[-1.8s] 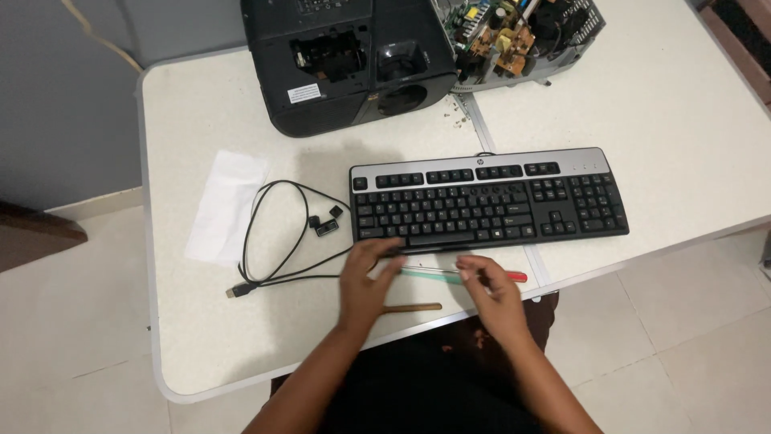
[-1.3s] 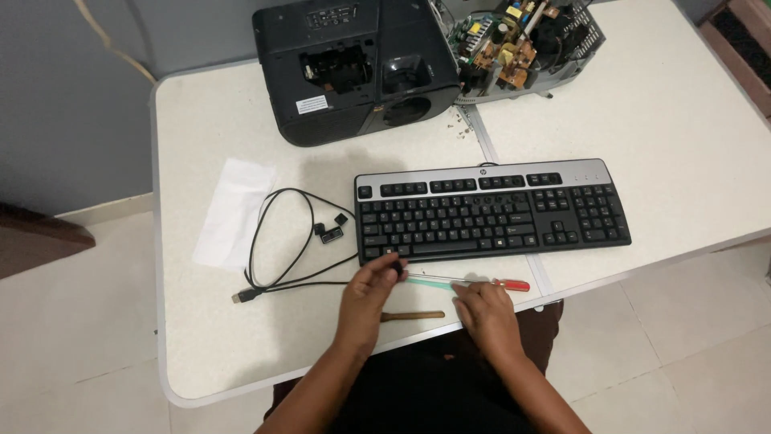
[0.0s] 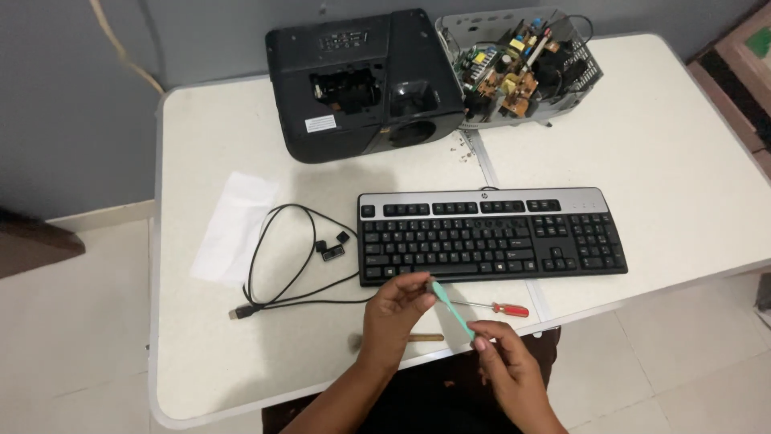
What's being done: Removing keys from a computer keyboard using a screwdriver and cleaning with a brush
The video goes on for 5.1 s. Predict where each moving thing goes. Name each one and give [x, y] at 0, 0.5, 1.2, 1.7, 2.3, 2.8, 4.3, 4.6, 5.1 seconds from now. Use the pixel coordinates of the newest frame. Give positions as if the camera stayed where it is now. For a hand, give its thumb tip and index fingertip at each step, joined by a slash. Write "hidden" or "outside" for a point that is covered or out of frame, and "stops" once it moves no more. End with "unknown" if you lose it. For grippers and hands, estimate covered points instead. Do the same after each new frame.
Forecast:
mint green toothbrush: [455, 313] [463, 318] [451, 322] [449, 318] [435, 320] stops
left hand: [433, 299]/[427, 278] [442, 298]/[435, 281] [426, 288]/[423, 271] [424, 291]/[413, 276] [429, 296]/[421, 277] [432, 299]/[431, 282] [378, 273]/[372, 252] stops
right hand: [480, 343]/[472, 327] [480, 337]/[469, 325] [463, 350]/[458, 338] [466, 339]/[457, 326] [447, 323]/[440, 306] [441, 299]/[437, 279] [480, 192]/[473, 176] stops

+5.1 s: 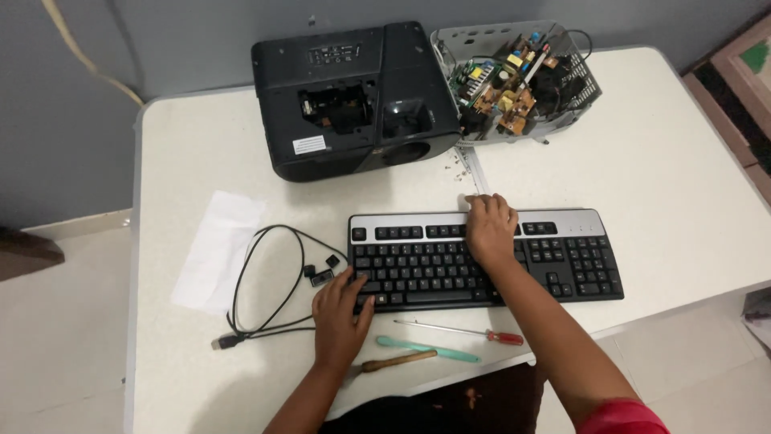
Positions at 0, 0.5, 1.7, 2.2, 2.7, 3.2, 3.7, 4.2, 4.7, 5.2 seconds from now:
mint green toothbrush: [429, 350] [429, 350] [447, 352] [472, 329] [452, 335] [457, 337] [445, 342] [454, 338] stops
small black keycap: [331, 260] [332, 265] [434, 319] [409, 305] [411, 306] [430, 311] [418, 305] [420, 310] stops
left hand: [371, 300]/[364, 278] [339, 280]/[333, 259] [426, 327]/[434, 306] [401, 309]/[403, 297] [401, 308]/[407, 291] [425, 319]/[424, 309] [411, 311]/[411, 303] [415, 315]/[422, 300] stops
right hand: [474, 213]/[470, 200] [480, 333]/[467, 324] [454, 359]/[451, 347] [487, 364]/[486, 344] [476, 365]/[462, 361] [471, 371]/[465, 347] [463, 374]/[451, 350] [472, 374]/[466, 347] [475, 369]/[466, 345] [476, 371]/[460, 350]

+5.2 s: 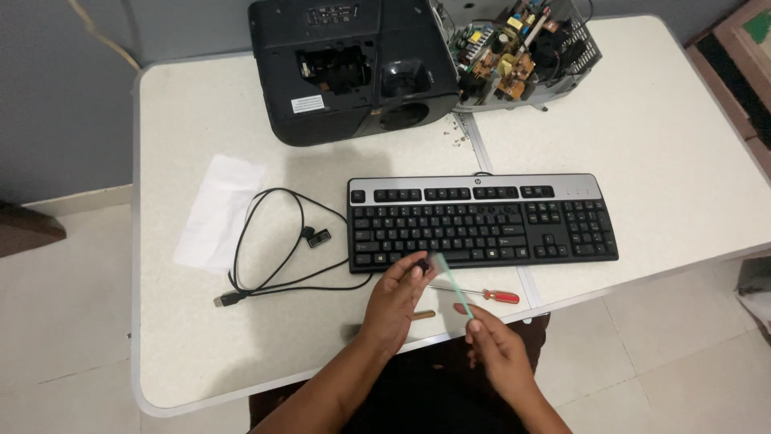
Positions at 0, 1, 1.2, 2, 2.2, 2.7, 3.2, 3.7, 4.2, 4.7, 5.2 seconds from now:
mint green toothbrush: [458, 291] [461, 288] [472, 281] [479, 281] [485, 273] [446, 299] stops
small black keycap: [423, 265] [424, 268] [429, 267] [433, 266] [432, 266] [439, 269] [449, 279] [500, 206] [485, 205] stops
left hand: [420, 269]/[423, 256] [420, 266]/[427, 259] [426, 270]/[432, 260] [426, 265]/[438, 258] [426, 266]/[436, 259] [447, 280]/[445, 260] [444, 288]/[450, 253] [399, 265]/[396, 235] [372, 262]/[364, 235] [372, 263]/[366, 238] [373, 264]/[369, 241]
right hand: [474, 323]/[459, 305] [481, 320]/[473, 297] [490, 316]/[482, 294] [495, 316]/[487, 293] [500, 307]/[491, 288] [448, 314]/[442, 294] [451, 290]/[451, 268] [500, 213]/[499, 200] [486, 212]/[484, 199] [483, 214]/[481, 201] [481, 214]/[478, 200]

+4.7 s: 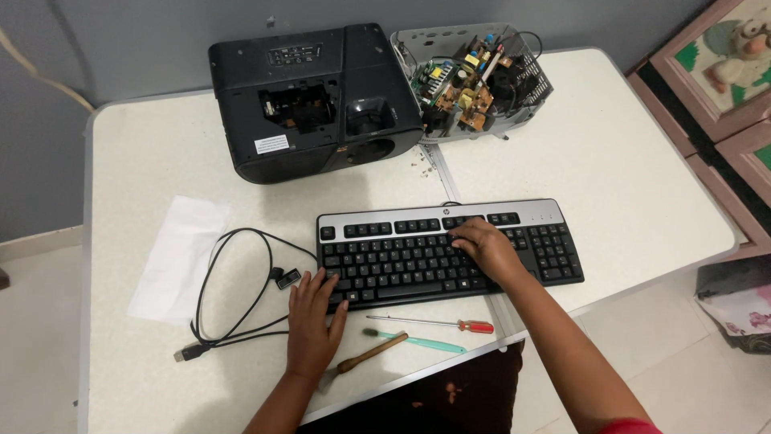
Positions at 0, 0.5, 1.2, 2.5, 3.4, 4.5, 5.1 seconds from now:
right hand: [453, 245]/[450, 232] [451, 245]/[447, 231] [455, 221]/[451, 214] [465, 231]/[465, 227] [451, 245]/[455, 232] [454, 245]/[449, 221] [458, 240]/[454, 227]

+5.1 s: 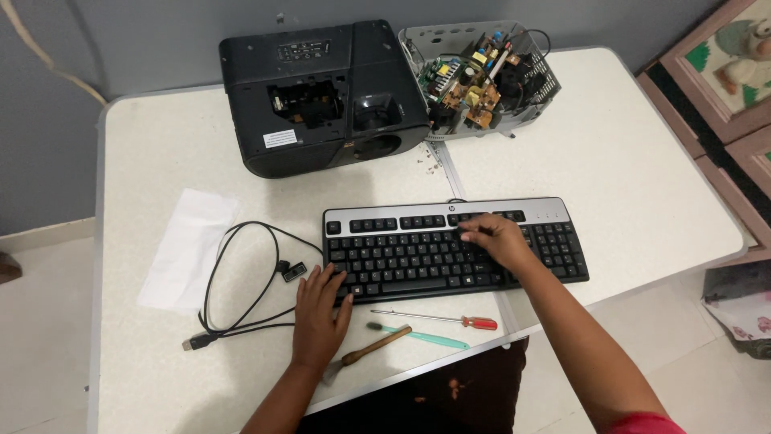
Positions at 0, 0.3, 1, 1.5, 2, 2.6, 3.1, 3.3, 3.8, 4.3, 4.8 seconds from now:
mint green toothbrush: [420, 335] [420, 335] [420, 335] [420, 335] [420, 335] [422, 336] [426, 334] [426, 331] [463, 312] [452, 316] [457, 320]
small black keycap: [282, 266] [282, 266] [282, 266] [282, 266] [282, 266] [282, 261] [285, 254] [291, 254] [401, 294] [409, 301] [416, 304]
left hand: [348, 298]/[345, 275] [348, 297]/[345, 275] [348, 298]/[345, 276] [347, 297]/[344, 275] [334, 293]/[333, 274] [273, 278]/[280, 250] [285, 261]/[285, 248] [295, 261]/[290, 253] [404, 307]/[402, 283] [411, 313]/[409, 288] [412, 311]/[414, 290]
right hand: [463, 237]/[459, 224] [458, 240]/[454, 228] [458, 199]/[456, 190] [459, 211]/[451, 198] [464, 280]/[461, 267] [456, 342]/[450, 331] [443, 346]/[440, 331] [448, 344]/[442, 332] [478, 340]/[471, 316] [479, 352]/[472, 324] [486, 355]/[480, 329]

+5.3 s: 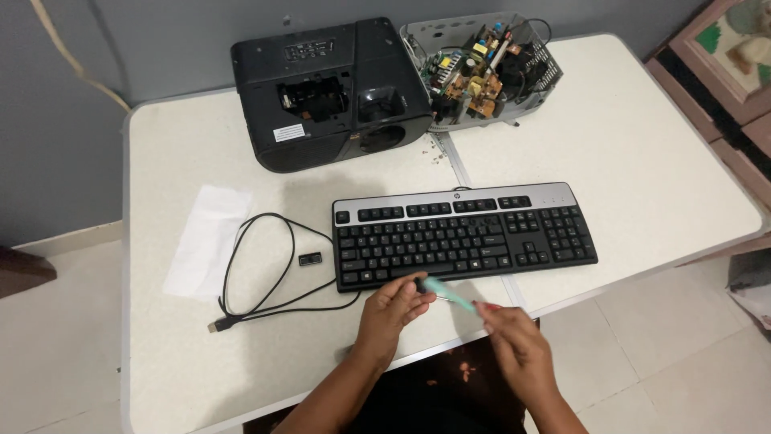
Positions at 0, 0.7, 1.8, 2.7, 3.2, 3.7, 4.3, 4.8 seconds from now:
mint green toothbrush: [458, 300] [464, 295] [453, 302] [471, 292] [456, 304] [447, 312] [443, 314] hidden
small black keycap: [420, 285] [423, 289] [414, 292] [415, 282] [414, 278] [415, 286] [423, 289] [434, 302]
left hand: [412, 283]/[423, 274] [429, 301]/[424, 275] [421, 300]/[419, 283] [420, 293]/[404, 257] [417, 291]/[395, 249] [426, 296]/[419, 281] [424, 300]/[413, 259] [430, 312]/[423, 266]
right hand: [487, 331]/[478, 308] [494, 327]/[488, 299] [489, 329]/[472, 306] [494, 328]/[490, 300] [474, 337]/[464, 311] [463, 329]/[453, 308] [437, 306]/[433, 284] [437, 311]/[432, 291]

